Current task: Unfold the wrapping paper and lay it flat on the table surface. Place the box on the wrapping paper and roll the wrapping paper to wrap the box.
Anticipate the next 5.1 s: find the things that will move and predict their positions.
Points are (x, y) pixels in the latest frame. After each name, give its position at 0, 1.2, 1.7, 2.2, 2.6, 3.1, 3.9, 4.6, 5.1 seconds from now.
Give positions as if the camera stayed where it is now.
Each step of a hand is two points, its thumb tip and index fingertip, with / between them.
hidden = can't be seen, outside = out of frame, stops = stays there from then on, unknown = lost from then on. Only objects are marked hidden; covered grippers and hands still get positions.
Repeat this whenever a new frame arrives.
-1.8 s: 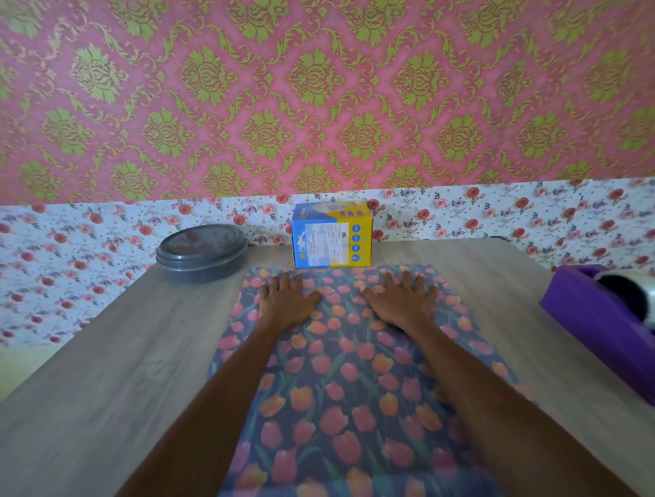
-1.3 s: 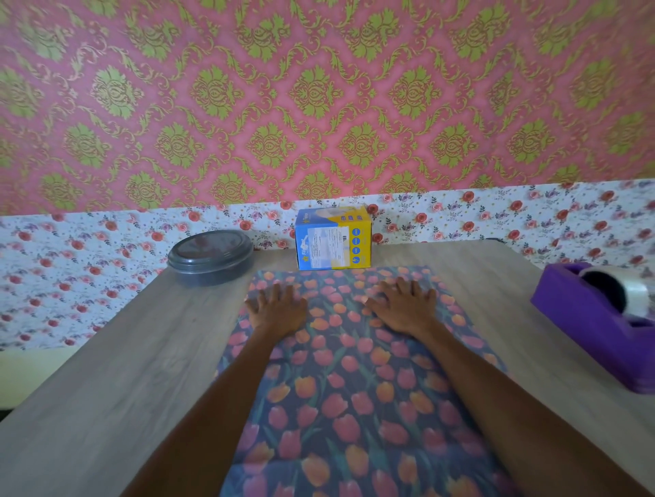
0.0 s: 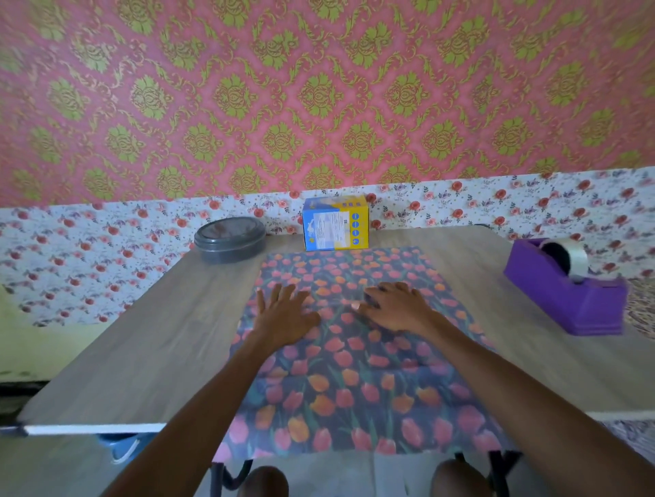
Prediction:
tulip-print wrapping paper: (350, 338) (344, 294) (344, 294) (352, 310) (345, 313) (344, 326) (347, 328) (352, 332) (355, 331)
blue and yellow box: (336, 224) (342, 217) (347, 249) (346, 249) (342, 265) (345, 275) stops
left hand: (317, 312)/(309, 292) (299, 196)/(309, 210) (291, 240)/(300, 242) (298, 252)/(296, 250) (294, 229)/(293, 232) (278, 229)/(287, 226) (296, 217)/(295, 205) (304, 241)/(309, 209) (315, 234)/(328, 230)
right hand: (356, 305)/(370, 302) (370, 193)/(381, 210) (345, 227)/(367, 205) (348, 254)/(348, 218) (347, 271)/(345, 232) (368, 217)/(350, 200) (362, 224)/(363, 225) (367, 233)/(364, 239) (370, 233)/(364, 233)

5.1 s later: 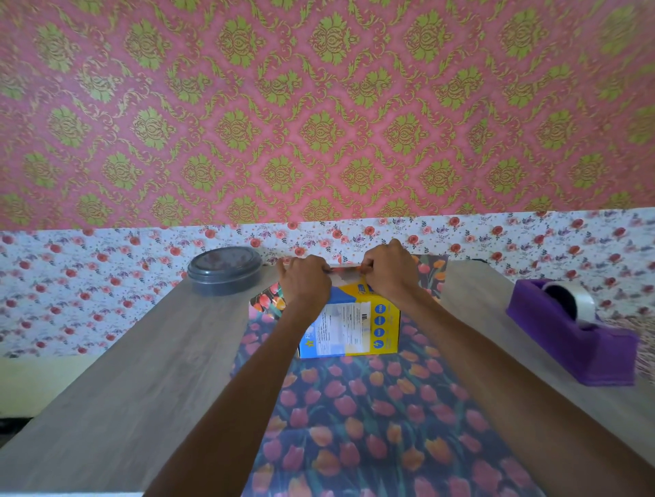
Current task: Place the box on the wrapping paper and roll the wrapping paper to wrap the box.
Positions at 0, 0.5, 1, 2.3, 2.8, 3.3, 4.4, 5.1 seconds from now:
tulip-print wrapping paper: (358, 381) (362, 385) (365, 386) (369, 384) stops
left hand: (315, 271)/(328, 266) (318, 270)/(324, 266) (318, 278)/(317, 252) (307, 303)/(317, 301) (324, 279)/(322, 262) (343, 275)/(334, 274) (337, 276)/(333, 282) (363, 311)/(350, 272)
right hand: (372, 271)/(365, 270) (356, 279)/(361, 276) (360, 288)/(369, 268) (380, 272)/(379, 276) (377, 272)/(381, 280) (378, 273)/(390, 285) (354, 323)/(366, 271) (358, 330)/(371, 273)

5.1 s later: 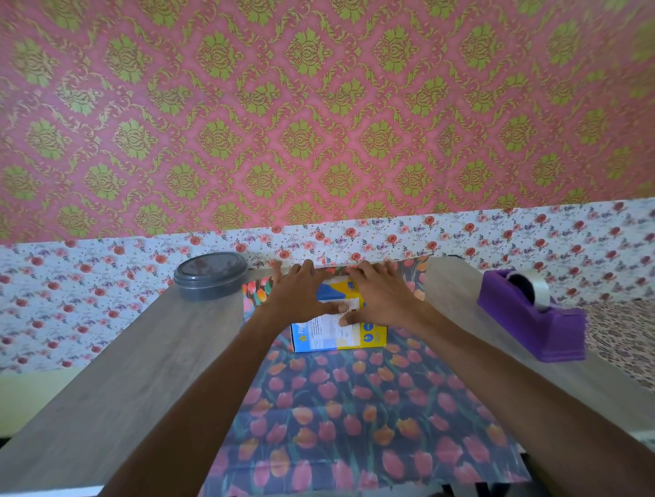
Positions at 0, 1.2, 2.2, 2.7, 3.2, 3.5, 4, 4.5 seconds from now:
purple tape dispenser: (531, 315) (531, 315) (521, 310) (466, 307) (468, 306) (464, 304) (461, 304) (459, 305)
left hand: (343, 305)/(330, 270) (342, 306)/(331, 265) (334, 307)/(344, 263) (332, 306)/(343, 274) stops
right hand: (339, 324)/(351, 271) (336, 326)/(351, 273) (531, 343)/(568, 310) (472, 325)/(498, 306) (479, 303)/(482, 300) (483, 296)/(483, 293) (465, 313)/(481, 303) (460, 312)/(488, 310)

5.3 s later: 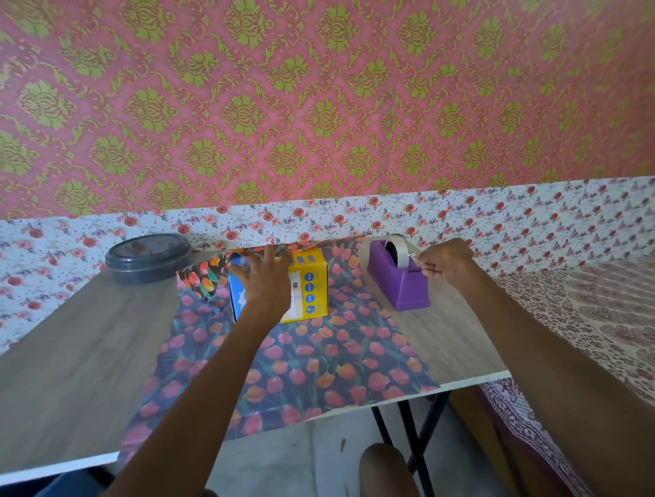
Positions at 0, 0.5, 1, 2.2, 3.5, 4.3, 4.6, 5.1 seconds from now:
piece of clear tape: (416, 257) (417, 264) (416, 269) (416, 270) (415, 284) (283, 244) (279, 247) (280, 251)
left hand: (273, 281)/(286, 249) (273, 279)/(286, 248) (274, 279)/(286, 248) (274, 279)/(286, 247) (273, 278)/(287, 247) (279, 282)/(262, 249) (281, 286)/(260, 253) (281, 285)/(261, 257)
right hand: (419, 264)/(420, 263) (423, 275)/(424, 272) (416, 277)/(420, 279) (416, 279)/(416, 275) (413, 289)/(412, 289) (287, 244)/(289, 248) (289, 247)/(283, 249) (294, 257)/(283, 258)

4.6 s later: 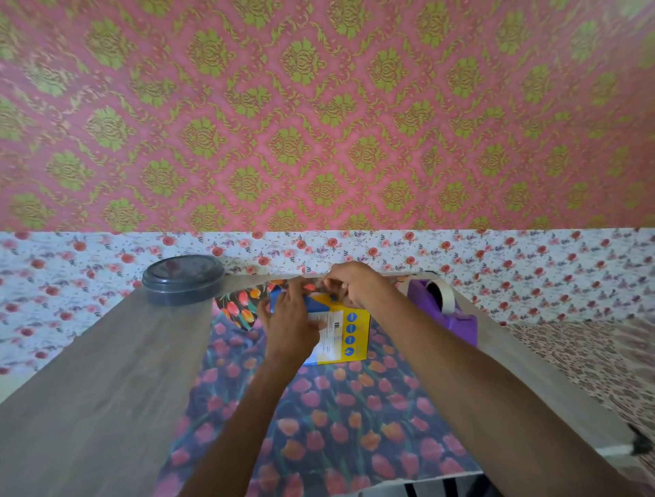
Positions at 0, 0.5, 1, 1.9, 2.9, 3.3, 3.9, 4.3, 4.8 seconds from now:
left hand: (321, 324)/(303, 288) (322, 324)/(304, 292) (323, 321)/(304, 290) (324, 318)/(309, 287) (315, 333)/(313, 290) (316, 332)/(314, 292) (308, 360)/(314, 325) (318, 329)/(302, 314) (224, 318)/(245, 302)
right hand: (332, 283)/(328, 287) (335, 293)/(326, 295) (322, 288)/(321, 293) (326, 284)/(337, 299) (328, 303)/(331, 293) (345, 318)/(336, 293) (345, 344)/(337, 290) (354, 354)/(330, 268) (352, 353)/(331, 267)

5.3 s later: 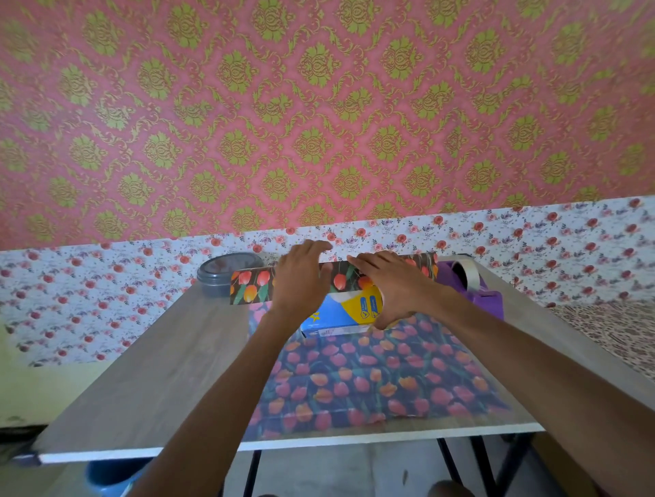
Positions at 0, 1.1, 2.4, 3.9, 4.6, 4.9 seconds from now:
tulip-print wrapping paper: (350, 346) (350, 314) (351, 312) (342, 315) (338, 318) (334, 317)
blue and yellow box: (343, 307) (351, 338) (362, 335) hidden hidden (372, 335)
piece of clear tape: hidden hidden hidden (487, 318) (395, 304) (409, 309)
left hand: (322, 265)/(327, 249) (354, 308)/(348, 282) (393, 316)/(365, 276) (391, 315)/(365, 276) (389, 319)/(363, 276) (381, 348)/(365, 280)
right hand: (372, 331)/(352, 254) (384, 321)/(374, 288) (476, 293)/(487, 306) (484, 316)/(489, 317) (388, 301)/(414, 278) (404, 307)/(423, 290)

